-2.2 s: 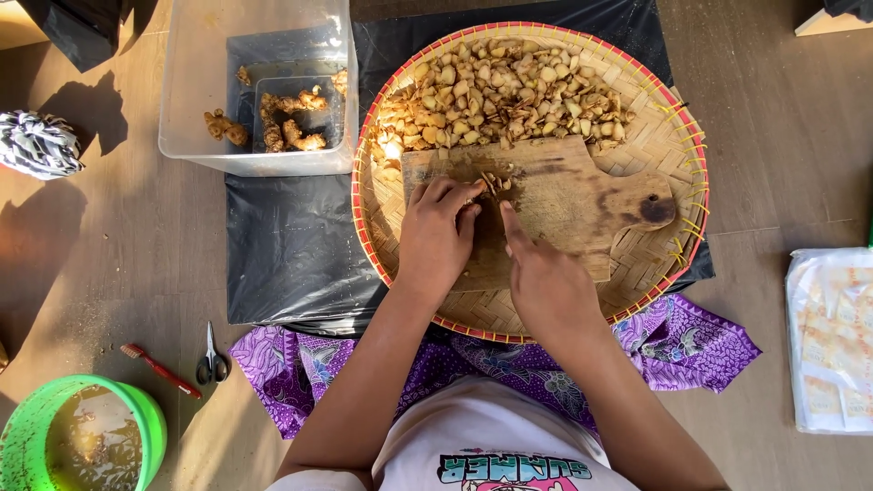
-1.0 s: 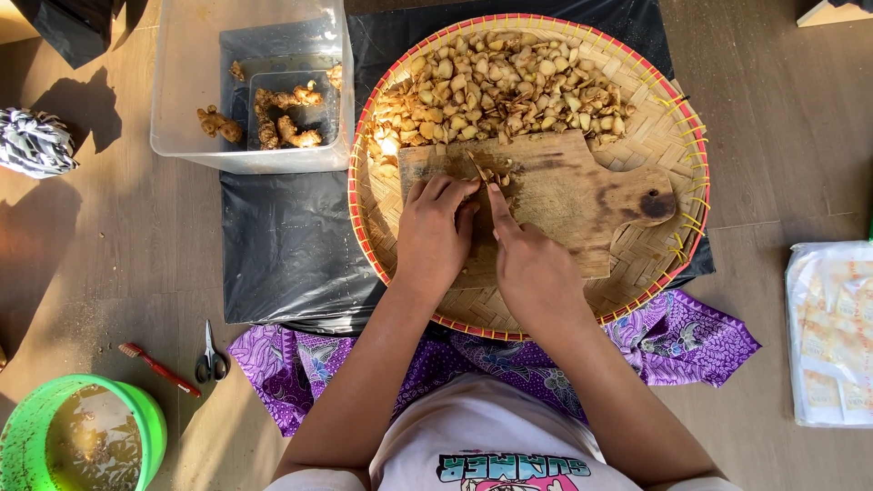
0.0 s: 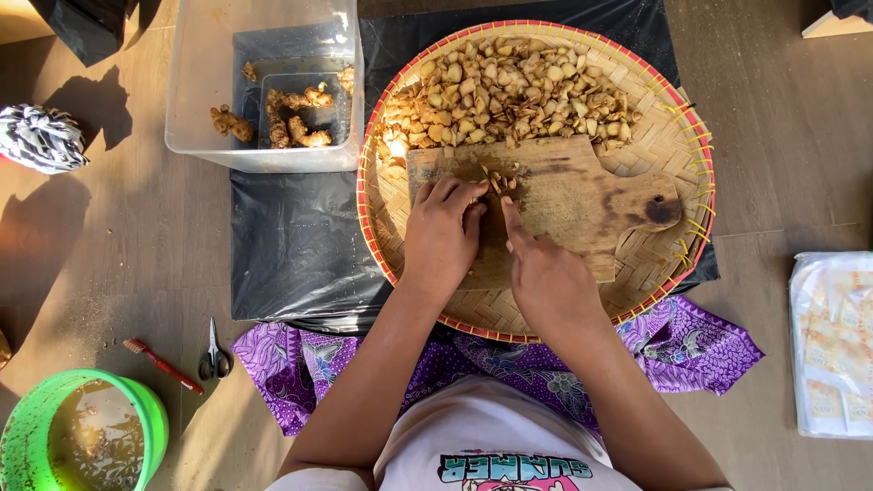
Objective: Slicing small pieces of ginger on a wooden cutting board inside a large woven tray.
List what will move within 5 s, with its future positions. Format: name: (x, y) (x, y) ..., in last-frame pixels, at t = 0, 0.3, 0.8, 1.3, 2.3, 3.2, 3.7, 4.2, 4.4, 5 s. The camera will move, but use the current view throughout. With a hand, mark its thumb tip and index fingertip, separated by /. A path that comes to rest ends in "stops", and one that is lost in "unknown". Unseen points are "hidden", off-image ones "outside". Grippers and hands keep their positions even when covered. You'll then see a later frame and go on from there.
small kitchen knife: (501, 195) (499, 190) (515, 211) (512, 200) (495, 181) (499, 188) (510, 203) (518, 215) (527, 207) (507, 200)
right hand: (522, 247)/(507, 208) (521, 243)/(506, 210) (538, 265)/(523, 225) (538, 250)/(519, 207) (521, 225)/(502, 194) (527, 237)/(501, 202) (540, 254)/(518, 222) (553, 261)/(529, 228) (554, 248)/(533, 211) (530, 247)/(513, 211)

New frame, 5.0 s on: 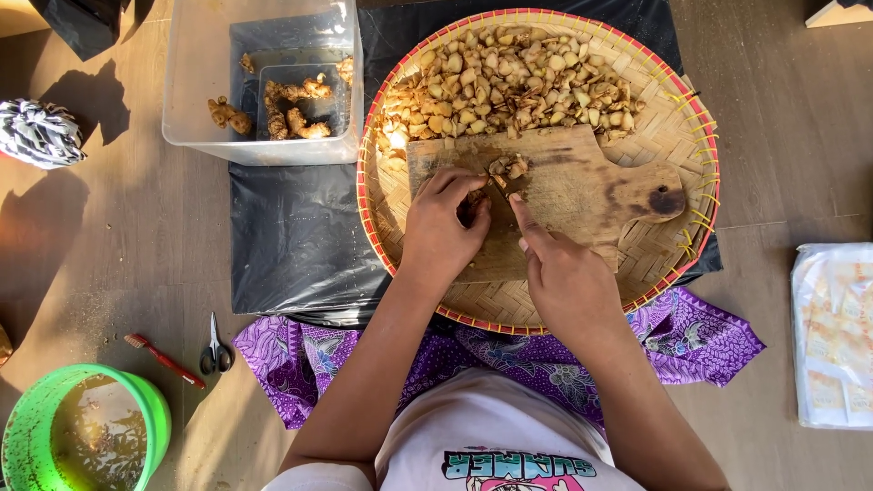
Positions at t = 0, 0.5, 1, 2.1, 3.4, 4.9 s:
small kitchen knife: (507, 195) (508, 199) (512, 196) (507, 198) (538, 183) (539, 174)
left hand: (482, 202)/(484, 178) (483, 200)/(481, 180) (483, 200)/(490, 182) (480, 198)/(481, 182) (479, 213)/(498, 144) (478, 209)/(489, 151)
right hand: (531, 242)/(514, 206) (537, 245)/(517, 214) (539, 241)/(518, 206) (535, 251)/(515, 215) (570, 236)/(550, 183) (568, 189)/(544, 165)

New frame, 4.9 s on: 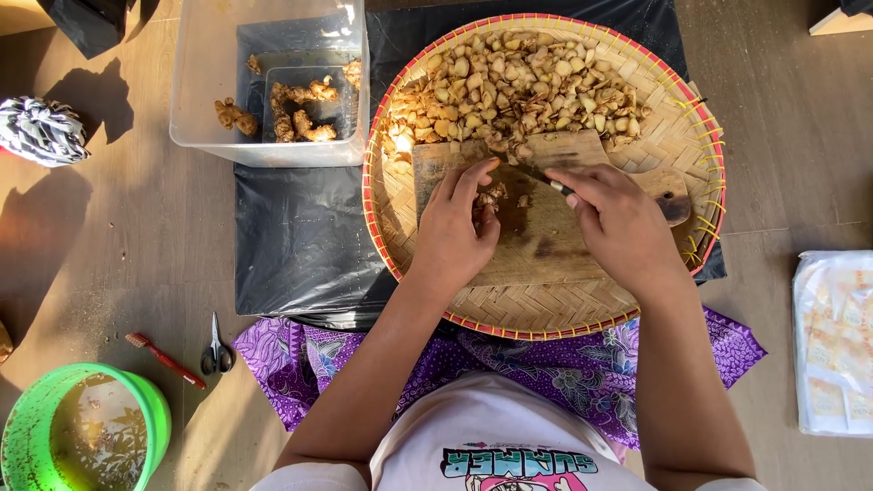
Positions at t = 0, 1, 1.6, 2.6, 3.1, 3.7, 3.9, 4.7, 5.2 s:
small kitchen knife: (543, 179) (552, 195) (531, 205) (528, 204) (507, 186) (530, 204) (522, 198) (501, 179) (531, 209)
left hand: (481, 213)/(494, 155) (488, 212)/(489, 147) (489, 215)/(498, 187) stops
right hand: (572, 194)/(549, 170) (594, 232)/(569, 198) (559, 249)/(537, 210) (566, 254)/(535, 209) (543, 237)/(515, 200) (564, 253)/(538, 206) (561, 247)/(532, 208) (540, 222)/(509, 188) (571, 260)/(541, 221)

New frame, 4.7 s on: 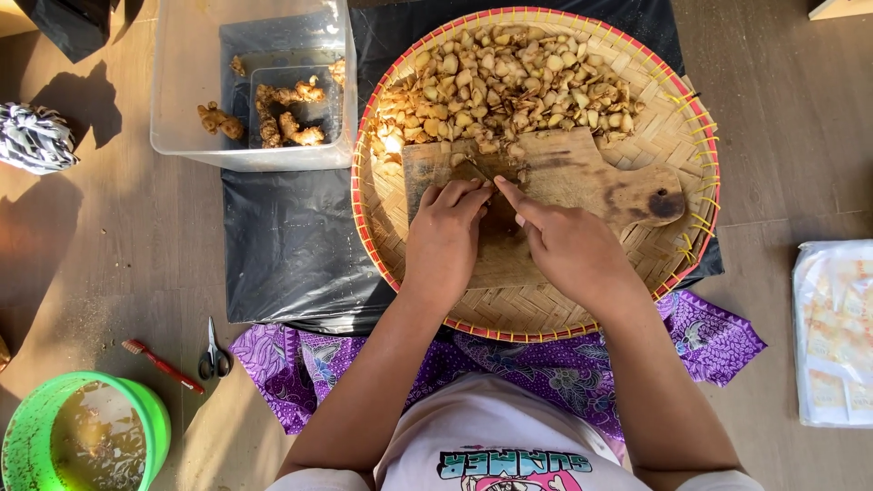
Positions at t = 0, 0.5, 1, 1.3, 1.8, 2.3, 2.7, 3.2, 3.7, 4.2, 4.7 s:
small kitchen knife: (492, 180) (523, 210) (511, 197) (484, 179) (518, 202) (518, 202) (514, 181) (510, 204) (511, 206) (524, 216) (511, 203)
left hand: (482, 205)/(490, 190) (480, 208)/(489, 188) (477, 206)/(487, 190) (477, 203)/(485, 189) (479, 205)/(487, 186) (470, 214)/(486, 198) (466, 217)/(482, 194) (472, 204)/(483, 195) stops
right hand: (533, 223)/(502, 189) (566, 260)/(534, 221) (551, 242)/(522, 210) (521, 216)/(492, 186) (558, 241)/(531, 205) (562, 246)/(531, 208) (550, 227)/(522, 203) (559, 249)/(522, 210) (548, 250)/(520, 216) (568, 258)/(535, 224) (549, 248)/(521, 213)

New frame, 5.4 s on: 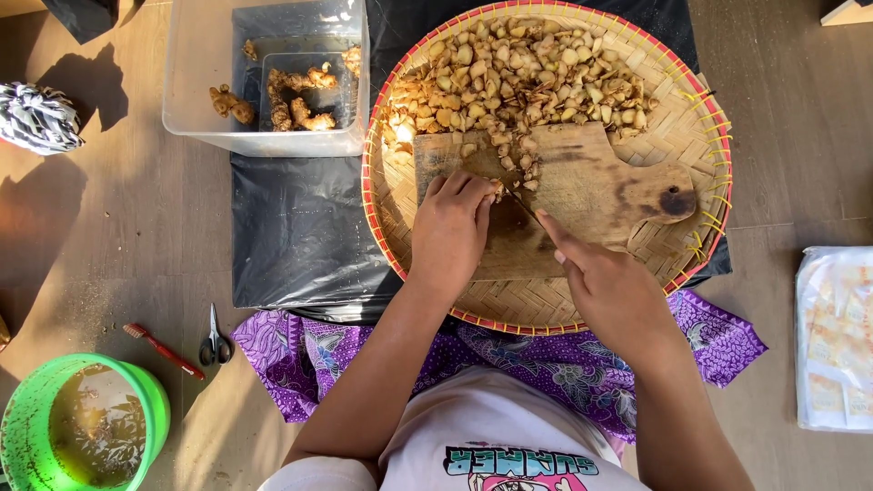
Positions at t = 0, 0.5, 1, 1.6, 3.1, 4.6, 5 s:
small kitchen knife: (529, 210) (517, 195) (525, 204) (511, 187) (507, 188) (490, 179) (530, 212)
right hand: (569, 255)/(541, 221) (555, 245)/(525, 204) (560, 253)/(536, 216) (544, 234)/(517, 196) (548, 231)/(521, 198) (525, 218)/(501, 197) (568, 257)/(541, 224)

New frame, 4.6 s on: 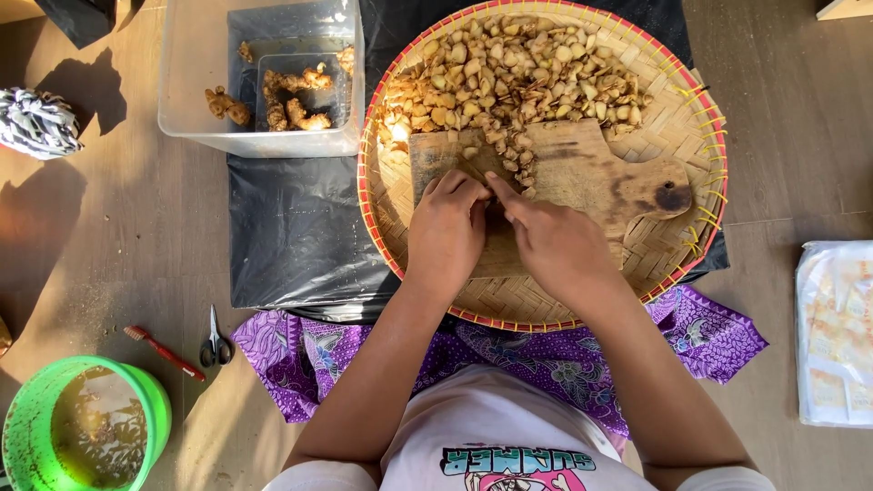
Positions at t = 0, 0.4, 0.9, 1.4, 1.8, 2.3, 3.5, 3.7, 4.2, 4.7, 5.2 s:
small kitchen knife: (484, 176) (525, 209) (523, 176) (509, 197) (509, 196) (506, 199) (489, 185) (486, 178) (519, 206) (510, 201) (508, 197)
left hand: (477, 200)/(484, 202) (480, 203)/(484, 198) (486, 216)/(479, 198) (486, 210)/(486, 198) (487, 210)/(487, 203) (486, 210)/(488, 204) (485, 211)/(485, 206) (486, 210)/(487, 209) (479, 212)/(481, 205) (468, 197)/(478, 185) (469, 192)/(479, 183)
right hand: (520, 214)/(496, 194) (563, 252)/(536, 221) (559, 223)/(529, 184) (543, 245)/(512, 203) (546, 242)/(514, 209) (541, 250)/(510, 208) (527, 231)/(497, 196) (520, 223)/(502, 213) (554, 255)/(528, 217) (548, 250)/(520, 213) (543, 248)/(512, 203)

